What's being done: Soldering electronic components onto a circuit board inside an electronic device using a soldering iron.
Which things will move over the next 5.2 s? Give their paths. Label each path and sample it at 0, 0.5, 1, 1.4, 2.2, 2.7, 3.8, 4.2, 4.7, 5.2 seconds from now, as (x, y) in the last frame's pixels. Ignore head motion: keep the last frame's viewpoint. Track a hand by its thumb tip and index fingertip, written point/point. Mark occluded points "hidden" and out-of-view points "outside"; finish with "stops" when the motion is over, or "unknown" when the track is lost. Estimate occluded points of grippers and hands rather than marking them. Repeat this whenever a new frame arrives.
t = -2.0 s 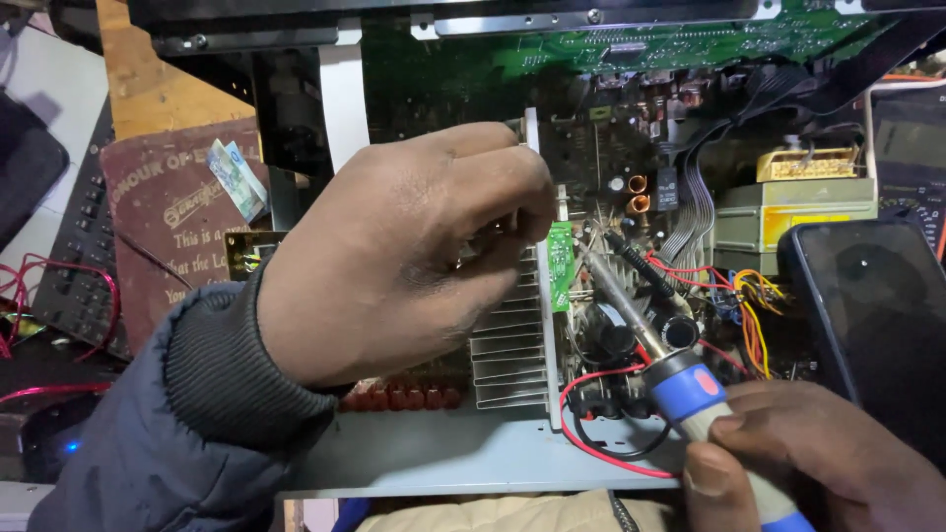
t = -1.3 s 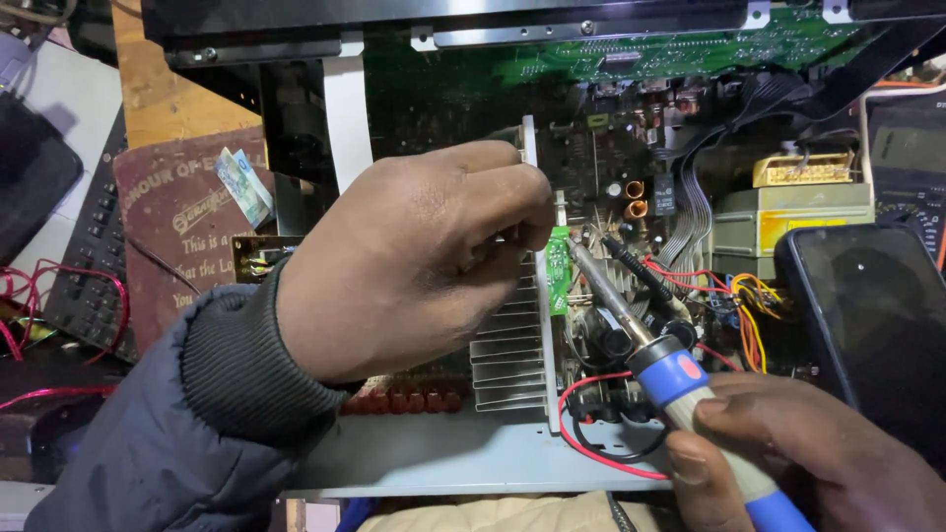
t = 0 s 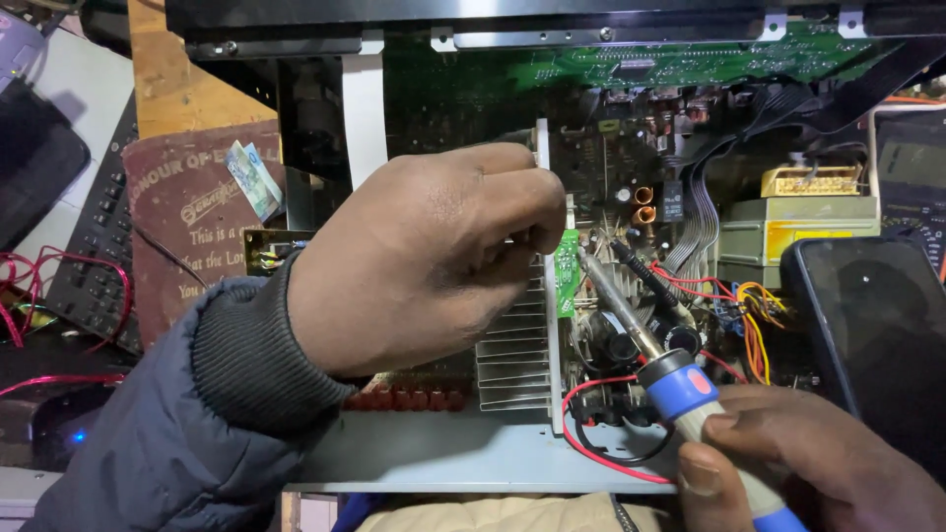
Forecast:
blue and grey soldering iron: (681, 392) (678, 393) (668, 394) (665, 394) (673, 390) (667, 399) (671, 399) (667, 400) (663, 400) (680, 398)
left hand: (509, 246)/(516, 261) (503, 254)/(517, 263) (499, 262)/(508, 266) (507, 262)/(514, 265) (507, 238)/(529, 247) (503, 233)/(531, 244) (502, 239)/(521, 251) stops
right hand: (701, 446)/(705, 427) (694, 448)/(703, 429) (680, 456)/(694, 426) (677, 453)/(691, 424) (678, 435)/(694, 416) (673, 447)/(686, 422) (684, 441)/(694, 434) (678, 449)/(689, 435) (669, 448)/(682, 435) (706, 447)/(700, 432)

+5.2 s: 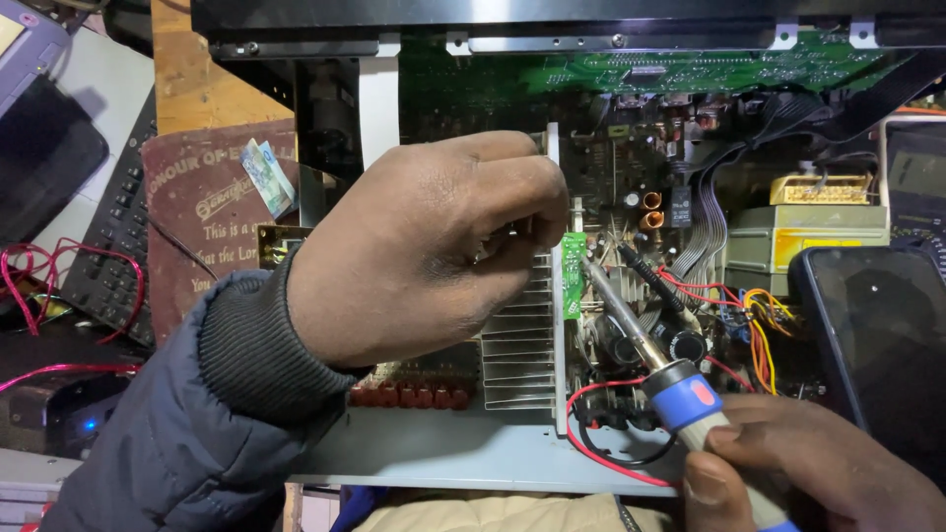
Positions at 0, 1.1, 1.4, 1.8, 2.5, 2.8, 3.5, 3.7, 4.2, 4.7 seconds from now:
blue and grey soldering iron: (686, 402) (686, 399) (679, 391) (676, 391) (684, 381) (762, 356) (791, 376) (760, 376) (730, 371) (762, 338)
left hand: (514, 238)/(528, 252) (502, 252)/(528, 264) (513, 249)/(528, 264) (528, 245)/(537, 260) (521, 242)/(534, 259) (537, 249)/(550, 258) (525, 240)/(559, 239) (515, 224)/(543, 225) (498, 169)/(523, 180) (533, 191)/(556, 180)
right hand: (711, 451)/(705, 437) (703, 445)/(705, 436) (696, 437)/(700, 423) (686, 439)/(695, 418) (723, 461)/(716, 417) (729, 424)/(742, 386) (729, 437)/(742, 402) (723, 453)/(717, 404) (705, 428)/(695, 402) (724, 418)/(717, 363)

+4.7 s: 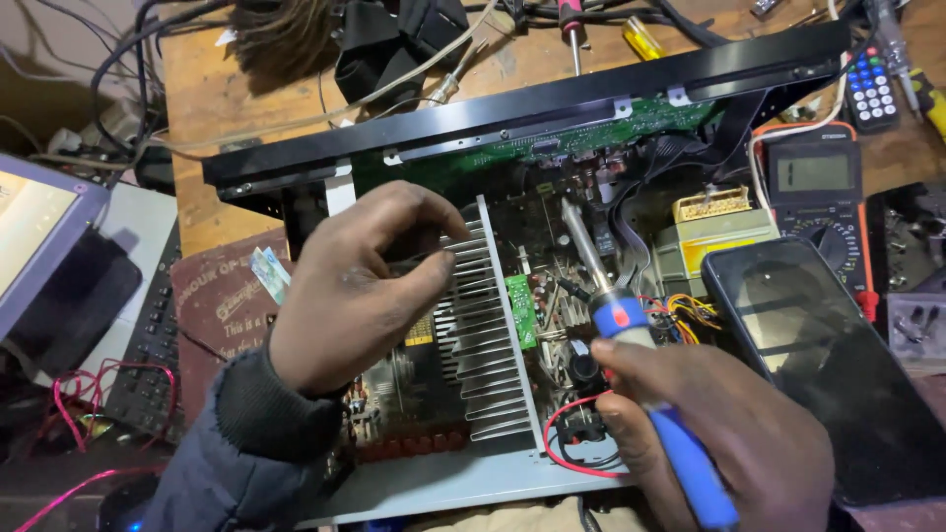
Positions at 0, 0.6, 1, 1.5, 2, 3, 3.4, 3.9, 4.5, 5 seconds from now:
blue and grey soldering iron: (627, 330) (620, 299) (619, 290) (615, 266) (618, 256) stops
left hand: (446, 253)/(464, 241) (510, 135)/(518, 161) (519, 125)/(518, 142) (533, 117)/(519, 139) (528, 120)/(520, 131) (521, 140)/(522, 155) stops
right hand: (610, 395)/(602, 355) (588, 365)/(582, 299) (608, 372)/(590, 327) (608, 364)/(589, 291) (620, 347)/(595, 285) (622, 350)/(615, 286) (626, 350)/(622, 285) stops

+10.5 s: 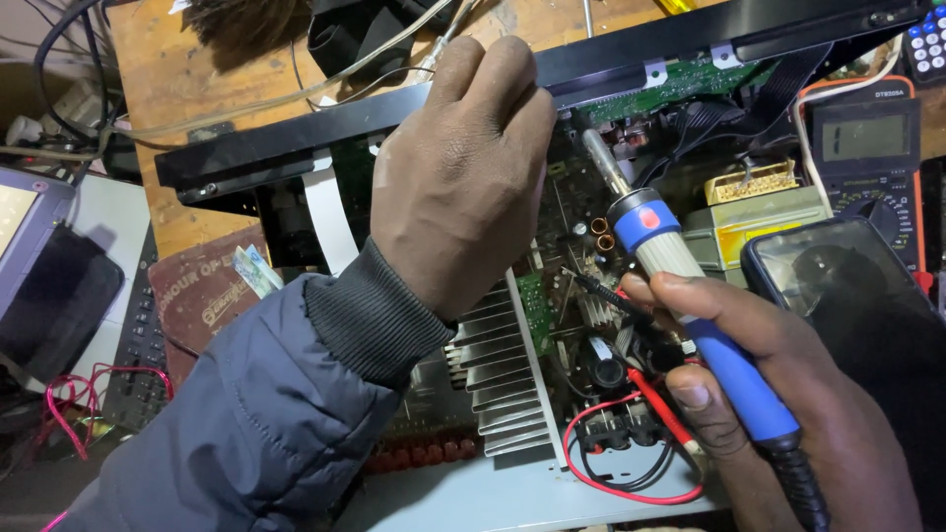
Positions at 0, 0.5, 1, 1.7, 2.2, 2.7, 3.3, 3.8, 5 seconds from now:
right hand: (676, 368)/(657, 282) (677, 368)/(656, 283) (675, 368)/(646, 290) (664, 367)/(628, 295) (664, 368)/(642, 291) (665, 371)/(644, 292) (666, 376)/(643, 297) (667, 379)/(630, 306) (665, 378)/(625, 316)

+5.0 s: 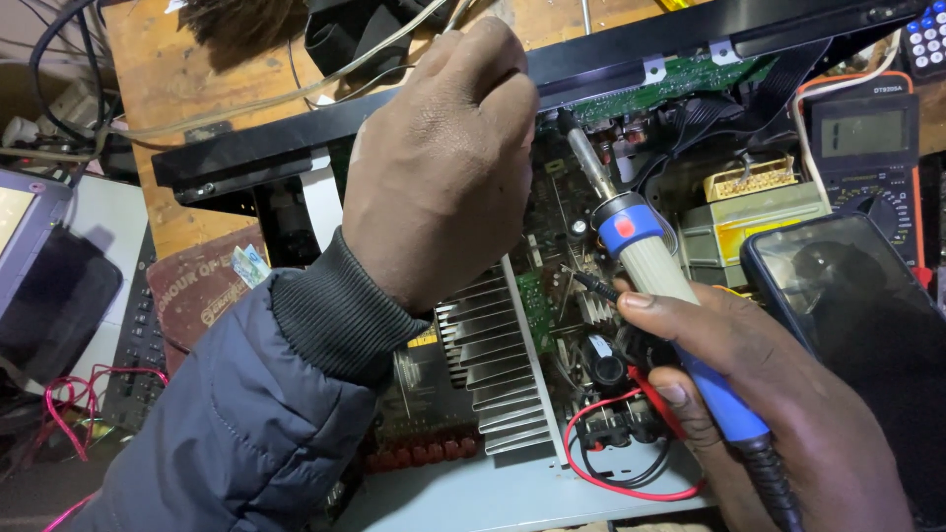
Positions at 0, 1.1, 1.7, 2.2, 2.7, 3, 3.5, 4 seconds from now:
blue and grey soldering iron: (646, 257) (646, 259) (642, 257) (642, 256) (649, 256) (655, 257) (690, 300) outside
left hand: (514, 96)/(504, 128) (514, 101)/(512, 130) (531, 93)/(516, 132) (515, 102)/(514, 130) (526, 98)/(512, 128) (526, 103)/(514, 129) (519, 112)/(514, 140) (526, 147)/(549, 147)
right hand: (665, 375)/(626, 314) (662, 370)/(623, 309) (660, 375)/(618, 310) (659, 373)/(618, 309) (664, 370)/(616, 313) (669, 371)/(621, 311) (691, 420)/(660, 360) outside

